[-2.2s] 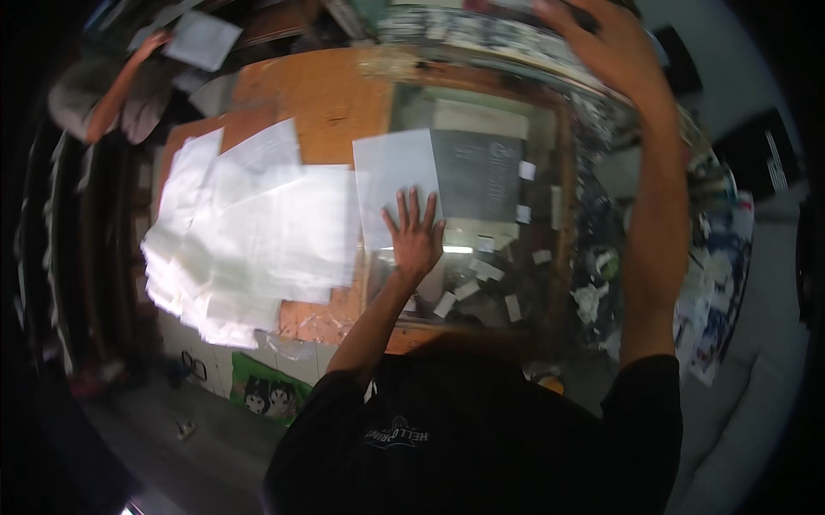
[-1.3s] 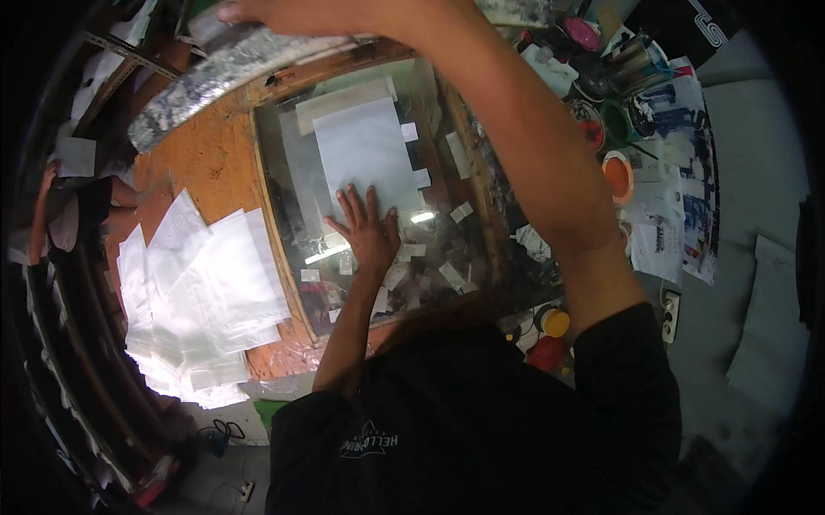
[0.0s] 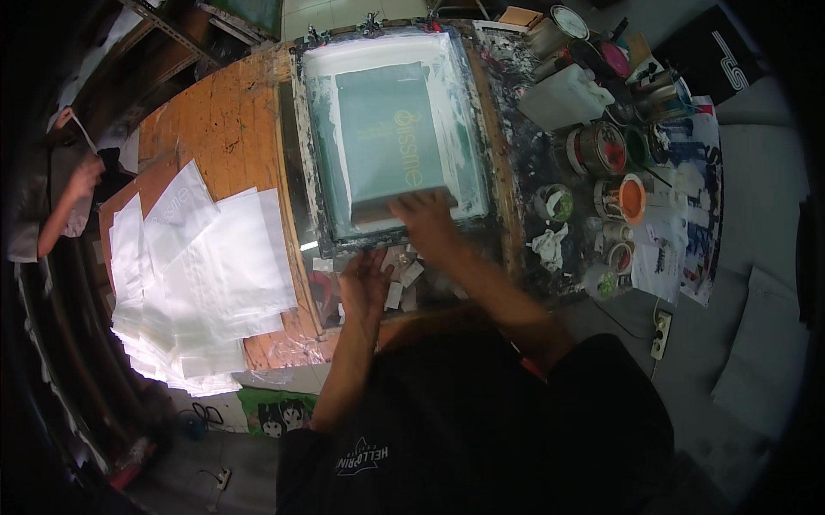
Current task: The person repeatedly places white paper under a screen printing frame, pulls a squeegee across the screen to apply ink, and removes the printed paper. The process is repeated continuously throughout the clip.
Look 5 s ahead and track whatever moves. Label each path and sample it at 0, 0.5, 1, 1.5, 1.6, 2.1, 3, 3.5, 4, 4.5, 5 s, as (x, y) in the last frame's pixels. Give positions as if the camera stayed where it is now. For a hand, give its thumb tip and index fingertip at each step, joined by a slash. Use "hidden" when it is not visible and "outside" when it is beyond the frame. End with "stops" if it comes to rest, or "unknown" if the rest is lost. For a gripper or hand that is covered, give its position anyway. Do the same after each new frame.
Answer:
screen printing frame: (392, 139) (412, 133) (385, 52) (353, 20) (351, 22) (353, 39) (410, 104) (393, 136) (388, 137) (397, 135) (391, 79)
wooden squeegee: (401, 203) (407, 183) outside outside outside outside (357, 55) (403, 201) (385, 124) (402, 183) (366, 37)
white paper sheet: hidden hidden (395, 162) (162, 197) stops
white paper sheet: hidden hidden hidden hidden (237, 256) (385, 141) (414, 166) hidden hidden hidden (401, 166)
left hand: (360, 253)/(366, 249) (337, 246)/(348, 233) (350, 119)/(343, 111) (155, 245)/(141, 250) (191, 276)/(169, 271) (405, 188)/(391, 162) (399, 213)/(375, 183) (350, 241)/(364, 247) (348, 242)/(368, 250) (352, 245)/(366, 255) (318, 131)/(317, 122)
right hand: (411, 217)/(391, 199) (382, 199)/(396, 167) outside outside outside outside (344, 68)/(374, 51) (405, 205)/(386, 174) (391, 127)/(370, 102) (412, 184)/(379, 158) (345, 51)/(378, 11)

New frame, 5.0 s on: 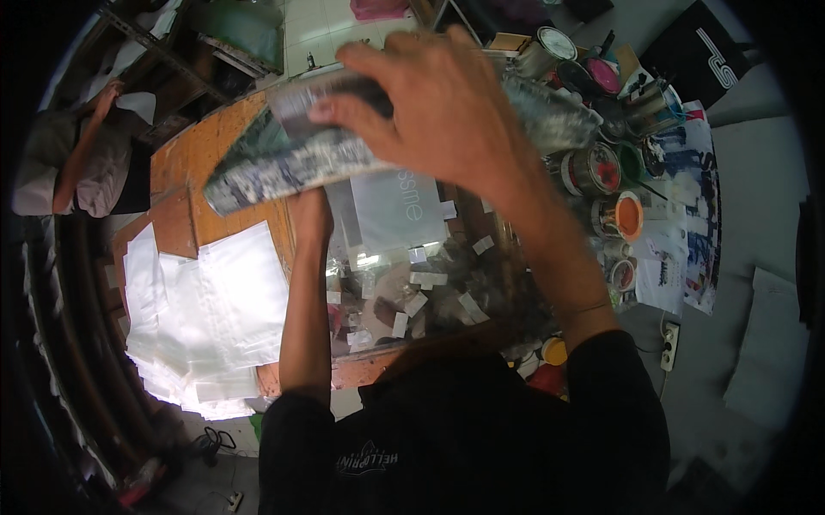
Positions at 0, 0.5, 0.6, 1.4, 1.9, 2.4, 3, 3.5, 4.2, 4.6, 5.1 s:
screen printing frame: (374, 135) (323, 49) (299, 57) (357, 74) (371, 83) (391, 168) (390, 171) (393, 173) (381, 113) (314, 71) (337, 73)
wooden squeegee: (348, 97) (326, 72) (321, 67) (284, 28) (297, 31) (395, 177) (386, 144) (406, 249) (339, 69) (306, 27) (301, 28)
white paper sheet: (397, 206) (324, 182) (247, 217) (118, 155) (118, 155) (118, 155) (118, 155) (118, 155) (118, 155) (118, 155) hidden
white paper sheet: hidden hidden hidden (407, 178) (426, 185) hidden hidden hidden (399, 195) (223, 229) (121, 113)
left hand: (319, 173)/(318, 163) (261, 190)/(262, 191) (209, 229)/(205, 229) (419, 222)/(407, 197) (413, 240)/(398, 215) (362, 282)/(372, 275) (364, 284)/(375, 281) (366, 284)/(375, 277) (341, 151)/(334, 141) (204, 236)/(193, 237) (387, 238)/(370, 212)
right hand: (329, 114)/(358, 68) outside outside (334, 11)/(362, 19) (345, 24)/(377, 36) (406, 182)/(386, 166) (394, 152)/(378, 145) (409, 263)/(395, 246) (331, 66)/(366, 48) (313, 18)/(350, 14) (321, 17)/(361, 7)

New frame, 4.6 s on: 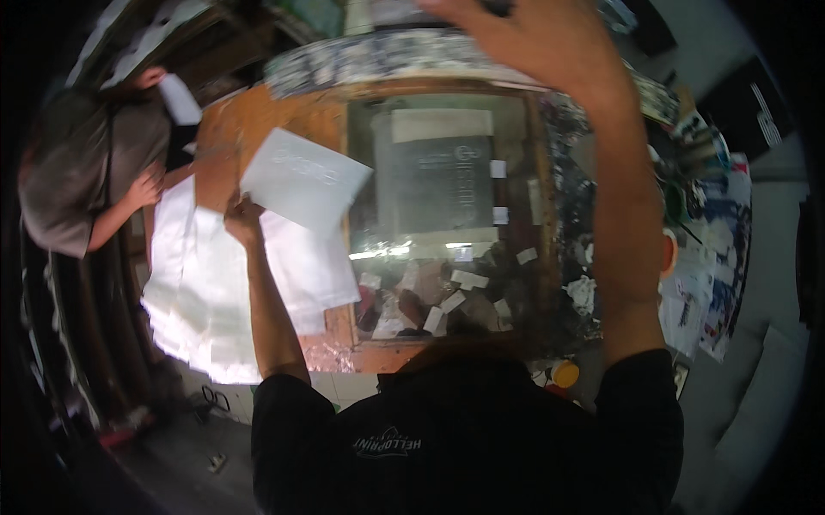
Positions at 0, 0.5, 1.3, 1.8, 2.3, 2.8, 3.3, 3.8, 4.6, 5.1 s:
screen printing frame: (432, 54) (452, 62) (486, 75) (468, 173) (460, 166) (459, 166) (482, 164) (483, 83) (448, 49) (476, 68)
wooden squeegee: (432, 10) (431, 10) (428, 9) (464, 228) (458, 217) (459, 113) (480, 213) (440, 19) (459, 6) (423, 3)
white paper sheet: (305, 182) (219, 39) stops
white paper sheet: hidden (402, 201) hidden hidden hidden hidden hidden (478, 182) (162, 95) (162, 95)
white paper sheet: hidden hidden hidden hidden hidden hidden hidden hidden (375, 203) (459, 177)
left hand: (256, 189)/(244, 188) (441, 229)/(430, 201) unknown
right hand: (446, 5)/(473, 10) (454, 6)/(483, 7) (477, 6)/(488, 22) (454, 228)/(456, 201) (461, 218)/(444, 193) (460, 125)/(447, 98) (448, 231)/(454, 180) (457, 1)/(466, 11) (457, 3)/outside (483, 7)/(501, 35)

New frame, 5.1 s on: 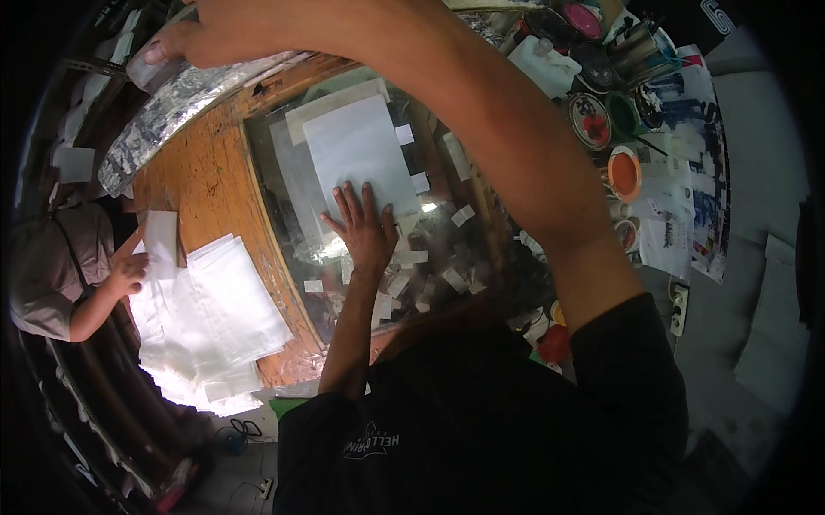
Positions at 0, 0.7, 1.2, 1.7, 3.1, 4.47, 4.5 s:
screen printing frame: (258, 71) (357, 148) (353, 148) (356, 152) (220, 59) (249, 70) (246, 74)
wooden squeegee: (170, 54) (357, 203) (345, 92) (380, 222) outside (159, 65) (159, 68)
white paper sheet: (361, 158) hidden hidden hidden (206, 227) (76, 235) (76, 235)
left hand: (387, 209)/(367, 186) (321, 277)/(329, 254) (339, 271)/(357, 263) (339, 268)/(351, 260) (182, 256)/(177, 256) (386, 218)/(363, 196) (388, 219)/(364, 197)
right hand: (236, 8)/(265, 22) (353, 205)/(339, 178) (351, 93)/(338, 89) (391, 231)/(368, 219) (210, 4)/outside (181, 30)/(226, 21) (180, 33)/(227, 24)

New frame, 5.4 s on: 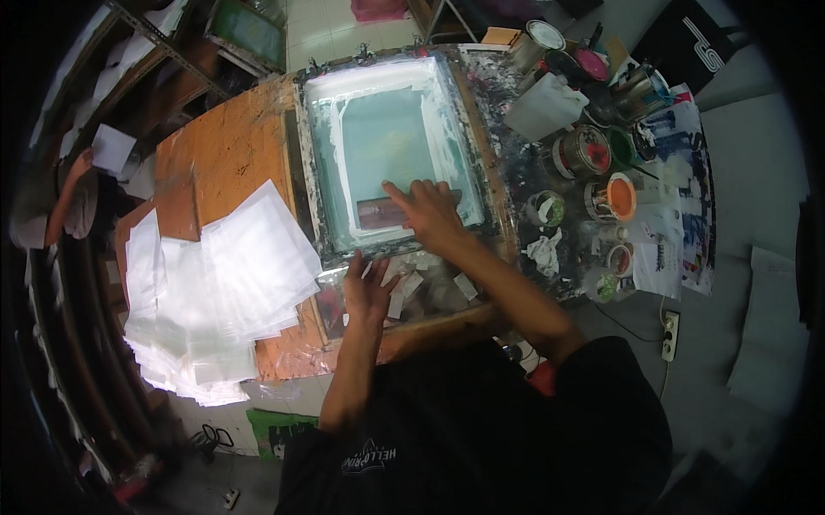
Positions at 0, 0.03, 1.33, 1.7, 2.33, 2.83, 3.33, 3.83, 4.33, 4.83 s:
screen printing frame: (392, 154) (391, 156) (390, 146) (369, 78) (313, 27) (336, 43) (354, 47) (402, 143) (385, 155) (388, 157)
wooden squeegee: (406, 209) (407, 213) (405, 196) (327, 42) outside outside (302, 8) (405, 184) (383, 102) (399, 213)
white paper sheet: hidden hidden hidden (389, 170) (94, 182) stops
white paper sheet: hidden hidden hidden hidden hidden (379, 152) (408, 153) hidden hidden hidden
left hand: (354, 254)/(368, 255) (354, 254)/(369, 256) (343, 253)/(349, 250) (325, 138)/(319, 134) (196, 241)/(174, 249) (418, 203)/(402, 176) (411, 223)/(393, 200) (351, 256)/(362, 237) (364, 258)/(375, 258) (361, 264)/(371, 257)
right hand: (407, 218)/(388, 188) (409, 220)/(387, 192) (387, 213)/(374, 172) (326, 45)/(351, 12) outside outside outside/(379, 9) (403, 189)/(394, 160) (389, 106)/(379, 100) (405, 220)/(390, 209)

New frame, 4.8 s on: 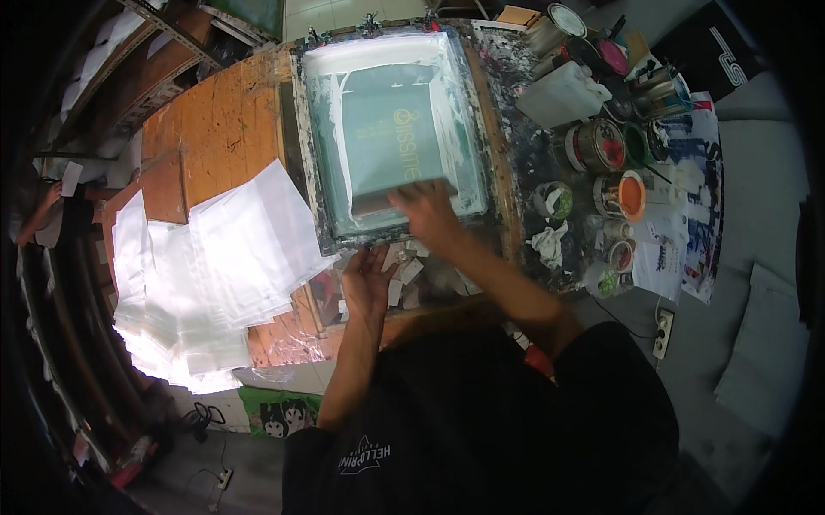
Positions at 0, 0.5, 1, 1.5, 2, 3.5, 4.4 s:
screen printing frame: (392, 136) (409, 136) (387, 38) outside (341, 16) (394, 135) (388, 134)
wooden squeegee: (401, 197) (409, 193) outside outside hidden (403, 197) (386, 127)
white paper sheet: hidden hidden (414, 134) (178, 207) stops
white paper sheet: hidden hidden (270, 221) (270, 221) (386, 144) hidden hidden
left hand: (359, 250)/(369, 242) (342, 249)/(350, 236) (345, 116)/(342, 109) (189, 229)/(167, 241) (421, 177)/(404, 148) (350, 238)/(367, 244) (351, 241)/(367, 252)
right hand: (408, 205)/(391, 193) (394, 205)/(396, 181) outside outside outside (410, 196)/(386, 171) (397, 134)/(374, 111)

